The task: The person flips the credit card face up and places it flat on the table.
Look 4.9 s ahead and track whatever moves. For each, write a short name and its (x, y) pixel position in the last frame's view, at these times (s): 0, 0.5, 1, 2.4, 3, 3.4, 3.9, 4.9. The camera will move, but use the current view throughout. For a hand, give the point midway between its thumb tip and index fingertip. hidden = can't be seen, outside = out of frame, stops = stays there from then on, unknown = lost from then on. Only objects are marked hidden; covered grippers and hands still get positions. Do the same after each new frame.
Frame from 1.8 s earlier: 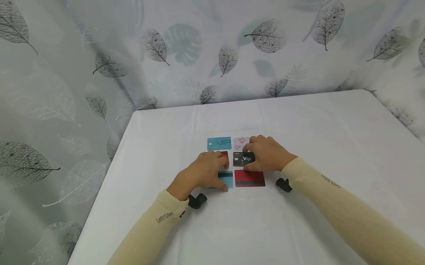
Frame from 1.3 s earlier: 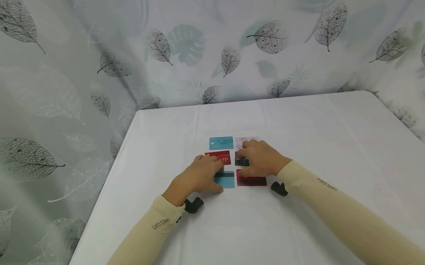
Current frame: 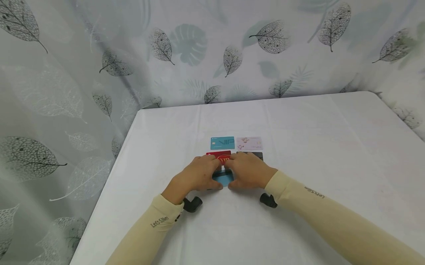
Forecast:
light blue VIP card: (223, 178) (222, 180) (223, 179) (222, 175) (221, 173) (221, 171) (222, 170) (222, 167)
left hand: (223, 180) (223, 180) (223, 181) (220, 176) (221, 174) (221, 171) (222, 171) (224, 168)

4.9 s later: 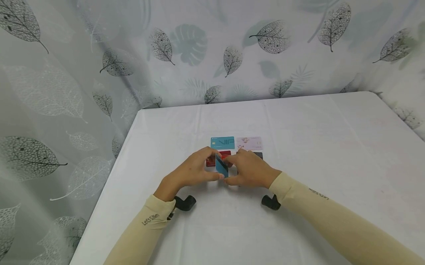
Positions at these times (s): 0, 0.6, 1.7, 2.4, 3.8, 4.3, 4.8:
left hand: (223, 168) (224, 167) (227, 167) (224, 172) (223, 176) stops
right hand: (227, 175) (226, 173) (226, 164) (229, 168) (231, 175) stops

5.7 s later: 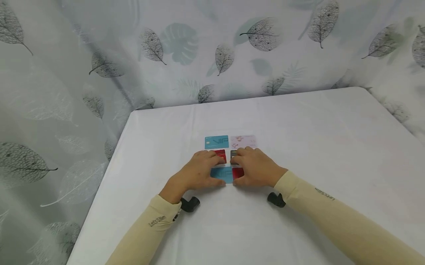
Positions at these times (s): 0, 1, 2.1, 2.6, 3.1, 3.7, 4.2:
red VIP card: (239, 174) (239, 174) (239, 174) (248, 175) stops
left hand: (226, 174) (244, 174) stops
right hand: (234, 173) (248, 175) (249, 176) (253, 177) stops

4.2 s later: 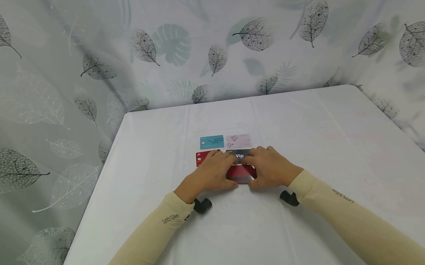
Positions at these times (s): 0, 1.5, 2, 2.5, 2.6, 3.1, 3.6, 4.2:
red VIP card: (241, 174) (237, 170) (237, 169) (238, 167) stops
right hand: (249, 175) (242, 173) (241, 175) (241, 173) (241, 173) (241, 171) stops

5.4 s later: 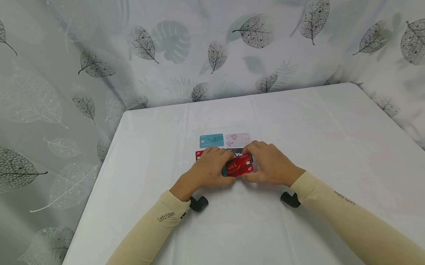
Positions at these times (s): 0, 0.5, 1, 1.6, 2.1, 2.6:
red VIP card: (240, 166) (241, 169) (241, 171) (241, 174) stops
right hand: (246, 165) (247, 170) (247, 171) (249, 174) (249, 175) (248, 166)

